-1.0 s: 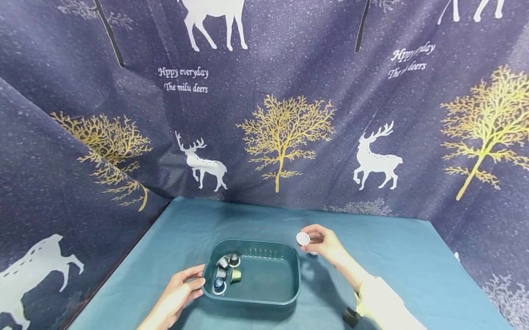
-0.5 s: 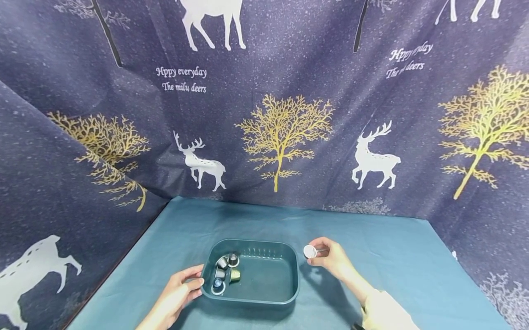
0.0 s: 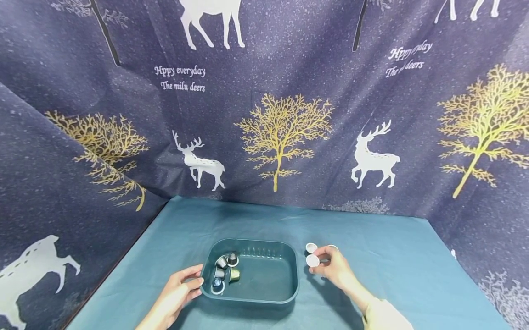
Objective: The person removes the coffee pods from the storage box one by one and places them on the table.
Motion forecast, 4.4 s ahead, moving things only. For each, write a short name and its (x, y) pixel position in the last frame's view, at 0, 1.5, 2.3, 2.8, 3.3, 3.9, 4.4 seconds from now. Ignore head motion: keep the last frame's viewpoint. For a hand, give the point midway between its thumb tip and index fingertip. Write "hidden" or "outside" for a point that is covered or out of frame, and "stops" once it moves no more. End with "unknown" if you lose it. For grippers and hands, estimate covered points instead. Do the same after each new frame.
right hand: (312, 267) (313, 270) (316, 260) (298, 245) (273, 245) (250, 260) (240, 268)

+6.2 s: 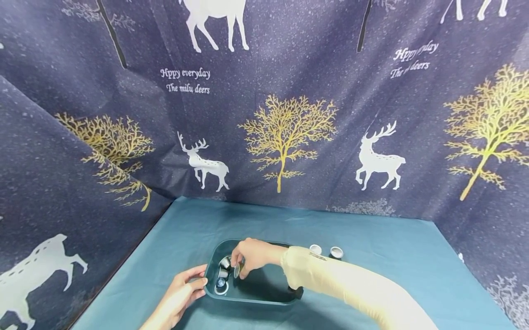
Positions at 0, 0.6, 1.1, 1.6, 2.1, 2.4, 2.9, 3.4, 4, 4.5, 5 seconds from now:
light green coffee pod: (238, 270) (244, 260) (250, 258) (259, 254) (274, 250) (286, 250) (304, 254) (319, 254) (335, 260) (340, 267) (340, 269)
right hand: (236, 275) (242, 267) (247, 265) (255, 260) (269, 253) (282, 254) (300, 258) (316, 258) (331, 262) (338, 270) (338, 274)

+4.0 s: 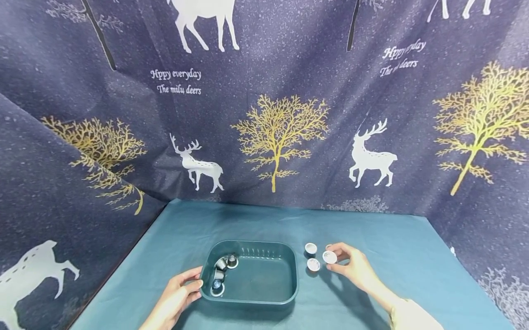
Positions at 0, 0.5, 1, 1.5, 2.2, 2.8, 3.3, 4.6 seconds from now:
light green coffee pod: (330, 258) (335, 265) stops
right hand: (326, 260) (333, 268) (333, 271) (332, 272) (333, 272) (333, 272) (331, 269) (322, 239)

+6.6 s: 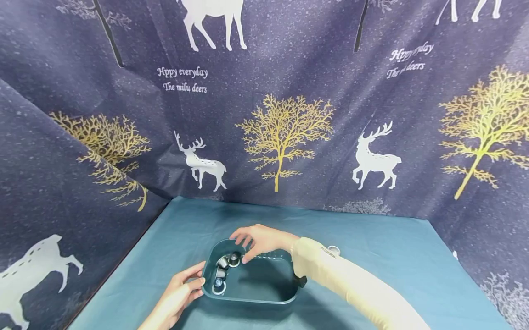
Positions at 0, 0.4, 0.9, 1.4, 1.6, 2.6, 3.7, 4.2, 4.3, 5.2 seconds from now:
black coffee pod: (234, 259) (234, 259) (233, 261) (234, 265) (236, 266) (237, 257) (243, 257) (251, 255) (252, 256) (262, 257)
right hand: (234, 251) (230, 259) (230, 268) (232, 270) (233, 270) (233, 262) (241, 259) (249, 258) (250, 258) (260, 261)

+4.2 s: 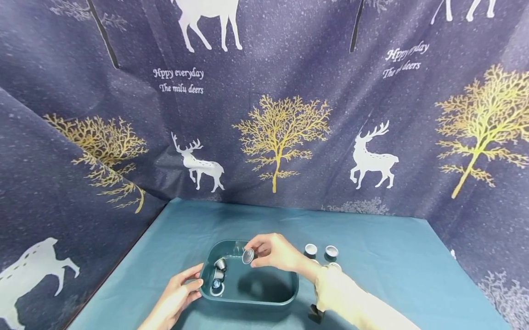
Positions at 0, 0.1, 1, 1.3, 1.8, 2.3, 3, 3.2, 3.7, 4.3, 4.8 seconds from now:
black coffee pod: (249, 256) (249, 257) (260, 258) (271, 255) (291, 256) (307, 262) (314, 281) (315, 284) stops
right hand: (246, 259) (247, 259) (257, 262) (269, 259) (289, 260) (306, 267) (314, 288) (315, 290) stops

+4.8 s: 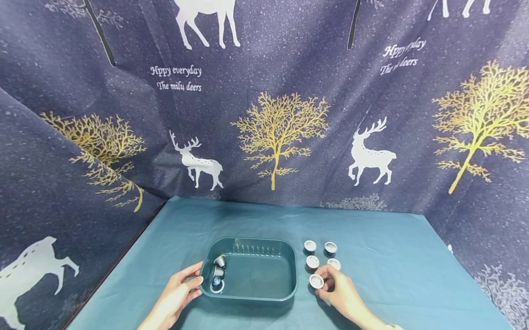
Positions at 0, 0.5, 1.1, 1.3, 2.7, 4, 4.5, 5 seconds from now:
right hand: (316, 287) (314, 287) (316, 282) (317, 278) (286, 252) (246, 248) (228, 248) (220, 255)

